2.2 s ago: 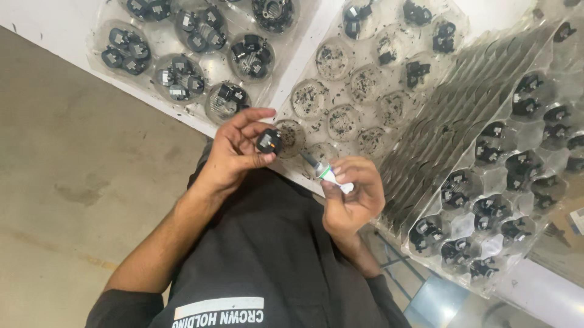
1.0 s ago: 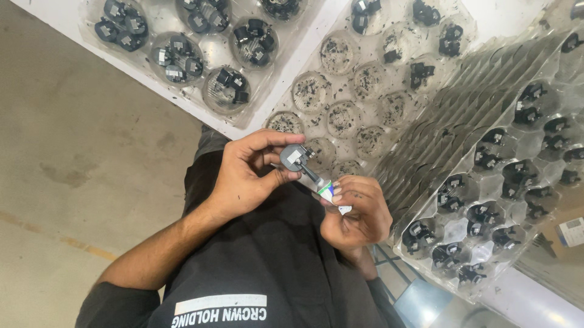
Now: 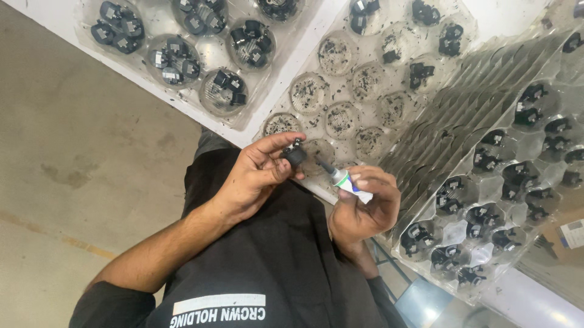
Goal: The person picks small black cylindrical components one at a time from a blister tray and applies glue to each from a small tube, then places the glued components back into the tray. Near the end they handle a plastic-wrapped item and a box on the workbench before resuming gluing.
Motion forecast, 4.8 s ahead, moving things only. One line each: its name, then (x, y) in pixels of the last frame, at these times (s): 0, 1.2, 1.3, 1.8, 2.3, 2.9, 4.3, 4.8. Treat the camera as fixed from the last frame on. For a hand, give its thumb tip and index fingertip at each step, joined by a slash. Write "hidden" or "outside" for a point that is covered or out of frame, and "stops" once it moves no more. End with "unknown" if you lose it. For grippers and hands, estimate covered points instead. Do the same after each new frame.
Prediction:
small glue tube with nozzle: (346, 182) (328, 181) (326, 170) (339, 167) (339, 166) (343, 171) (325, 185) (327, 186)
black cylindrical component: (294, 156) (296, 160) (292, 152) (199, 91) (205, 99) (212, 99) stops
black cylindrical component: (222, 78) (222, 78) (222, 78) (222, 78) (222, 78) hidden (287, 165) (290, 164)
left hand: (289, 165)/(302, 139) (284, 165)/(310, 154) (279, 160)/(293, 147) (204, 108)/(187, 94) (212, 115)/(191, 100) (204, 78)/(225, 71) (279, 177)/(306, 158) (281, 170)/(308, 160)
right hand: (343, 179)/(364, 184) (325, 176)/(339, 185) (325, 170)/(339, 172) (335, 169)/(354, 171) (334, 168)/(353, 171) (340, 172)/(357, 171) (321, 178)/(339, 189) (328, 181)/(341, 191)

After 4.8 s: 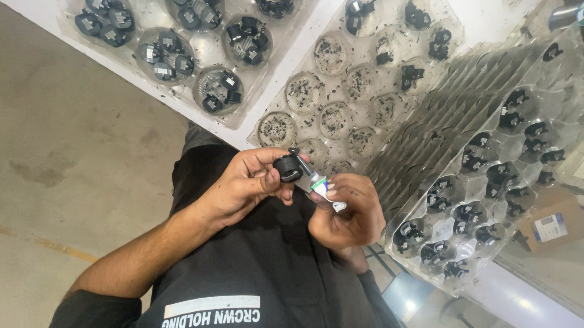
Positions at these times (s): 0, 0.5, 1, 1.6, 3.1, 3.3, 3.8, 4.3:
small glue tube with nozzle: (322, 188) (317, 190) (321, 192) (314, 189) (338, 185) (332, 183) (330, 181) (334, 173)
black cylindrical component: (288, 168) (283, 166) (279, 149) (282, 154) (182, 66) (195, 75) (204, 79) hidden
left hand: (277, 172)/(302, 162) (265, 167)/(300, 161) (278, 162)/(283, 132) (278, 168)/(289, 136) (187, 77)/(175, 53) (191, 85)/(190, 65) (197, 88)/(203, 71) (221, 104)/(227, 97)
right hand: (322, 182)/(336, 192) (317, 184)/(331, 193) (314, 189)/(336, 194) (317, 187)/(327, 190) (329, 183)/(353, 188) (323, 183)/(346, 186) (322, 179)/(343, 183) (328, 173)/(347, 176)

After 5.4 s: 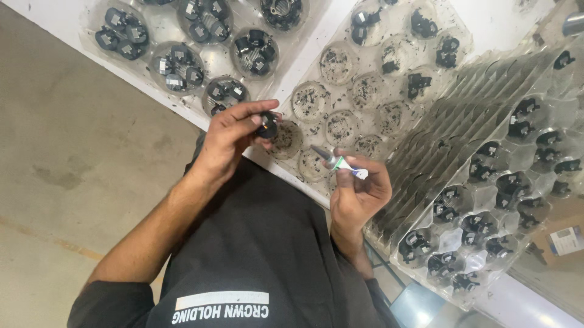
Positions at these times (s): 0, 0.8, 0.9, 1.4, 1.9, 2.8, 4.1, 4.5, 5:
small glue tube with nozzle: (341, 165) (331, 174) (329, 176) (325, 180) (325, 183) (334, 183) (320, 194) (317, 191) (345, 176)
black cylindrical component: (266, 125) (293, 152) (295, 155) (297, 161) (297, 161) (285, 139) (295, 154) (293, 151) (215, 84)
left hand: (257, 119)/(272, 105) (284, 157)/(302, 142) (285, 159)/(303, 147) (285, 161)/(307, 152) (284, 160)/(310, 153) (282, 151)/(288, 123) (290, 169)/(304, 137) (293, 168)/(300, 137) (219, 99)/(212, 74)
right hand: (343, 167)/(353, 163) (325, 170)/(345, 179) (321, 171)/(339, 180) (327, 176)/(334, 184) (325, 178)/(335, 185) (324, 182)/(344, 186) (316, 191)/(331, 196) (315, 188)/(327, 193) (337, 173)/(355, 182)

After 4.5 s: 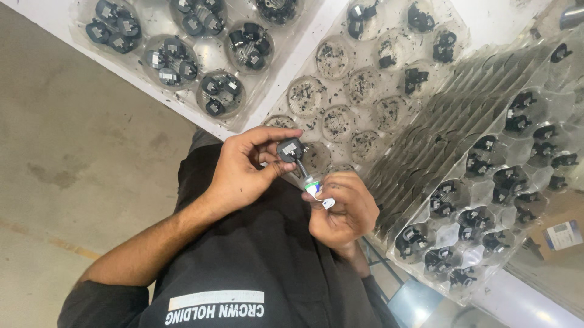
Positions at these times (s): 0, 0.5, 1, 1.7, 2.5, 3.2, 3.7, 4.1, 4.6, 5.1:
small glue tube with nozzle: (314, 189) (342, 173) (344, 174) (344, 170) (331, 176) (323, 188) (323, 193) (323, 194) (333, 197) (329, 196)
black cylindrical component: (290, 149) (212, 82) (232, 105) hidden hidden (235, 107) stops
black cylindrical component: (232, 86) (232, 86) (232, 86) (232, 89) (261, 115) (290, 146) (293, 149) (292, 147) (298, 159) (299, 166)
left hand: (291, 166)/(297, 135) (217, 97)/(209, 72) (229, 116)/(233, 97) (237, 95)/(230, 85) (267, 134)/(261, 86) (273, 156)/(301, 130) (279, 163)/(305, 136) (279, 161)/(304, 132) (293, 170)/(308, 145) (292, 176)/(308, 154)
right hand: (313, 186)/(324, 191) (334, 170)/(352, 179) (336, 172)/(354, 179) (335, 169)/(357, 172) (318, 174)/(328, 165) (305, 182)/(320, 175) (306, 186)/(318, 182) (303, 187)/(318, 182) (317, 186)/(336, 184) (317, 183)/(329, 182)

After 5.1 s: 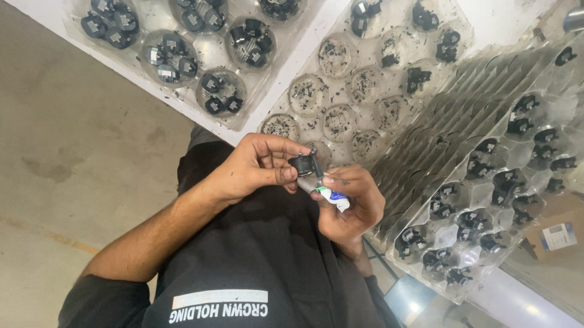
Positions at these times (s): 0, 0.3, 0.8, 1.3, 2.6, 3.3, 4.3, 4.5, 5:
small glue tube with nozzle: (329, 194) (330, 196) (340, 189) (335, 188) (322, 175) (295, 180) (287, 180) (287, 181) (294, 183)
black cylindrical component: (303, 165) (303, 165) (279, 121) (231, 87) hidden hidden hidden hidden hidden
black cylindrical component: (255, 57) (255, 57) (255, 57) (255, 57) (257, 75) (263, 90) (245, 81) (246, 81) (253, 94)
left hand: (293, 173)/(309, 152) (294, 170)/(311, 154) (277, 135)/(277, 104) (239, 95)/(225, 82) (265, 95)/(267, 74) (260, 131)/(291, 106) (262, 145)/(292, 115) (263, 145)/(290, 114) (270, 145)/(292, 123)
right hand: (317, 181)/(330, 180) (316, 183)/(330, 182) (324, 182)/(343, 178) (318, 184)/(337, 178) (309, 171)/(326, 165) (285, 169)/(296, 168) (271, 171)/(287, 170) (270, 172)/(287, 169) (283, 172)/(297, 170)

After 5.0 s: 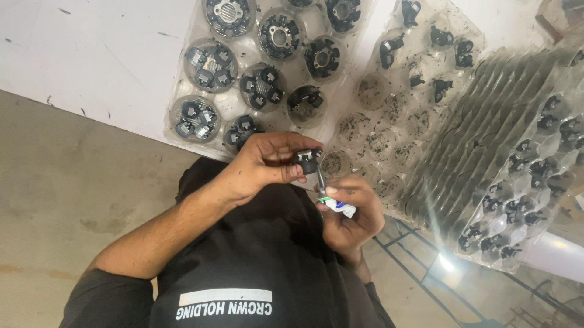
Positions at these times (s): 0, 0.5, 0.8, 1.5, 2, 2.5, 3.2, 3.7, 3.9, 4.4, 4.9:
small glue tube with nozzle: (332, 203) (335, 204) (333, 207) (363, 201) (344, 210) (360, 200) (339, 209) (335, 210) stops
black cylindrical component: (307, 161) (310, 173) (310, 173) (302, 105) (308, 119) (312, 115) stops
black cylindrical component: (294, 99) (294, 99) (294, 99) hidden hidden hidden (319, 144) (330, 158) stops
left hand: (300, 172)/(314, 146) (301, 182)/(318, 164) (301, 180)/(319, 168) (290, 116)/(296, 94) (291, 115)/(296, 113) (284, 95)/(286, 94) (301, 165)/(312, 135) (302, 173)/(327, 149) (304, 181)/(328, 151) (307, 182)/(329, 150) (310, 182)/(328, 150)
right hand: (319, 194)/(332, 191) (320, 193)/(334, 192) (321, 196)/(334, 194) (348, 196)/(368, 194) (331, 206)/(349, 200) (357, 205)/(358, 188) (333, 202)/(337, 197) (326, 207)/(330, 199) (324, 204)/(331, 200) stops

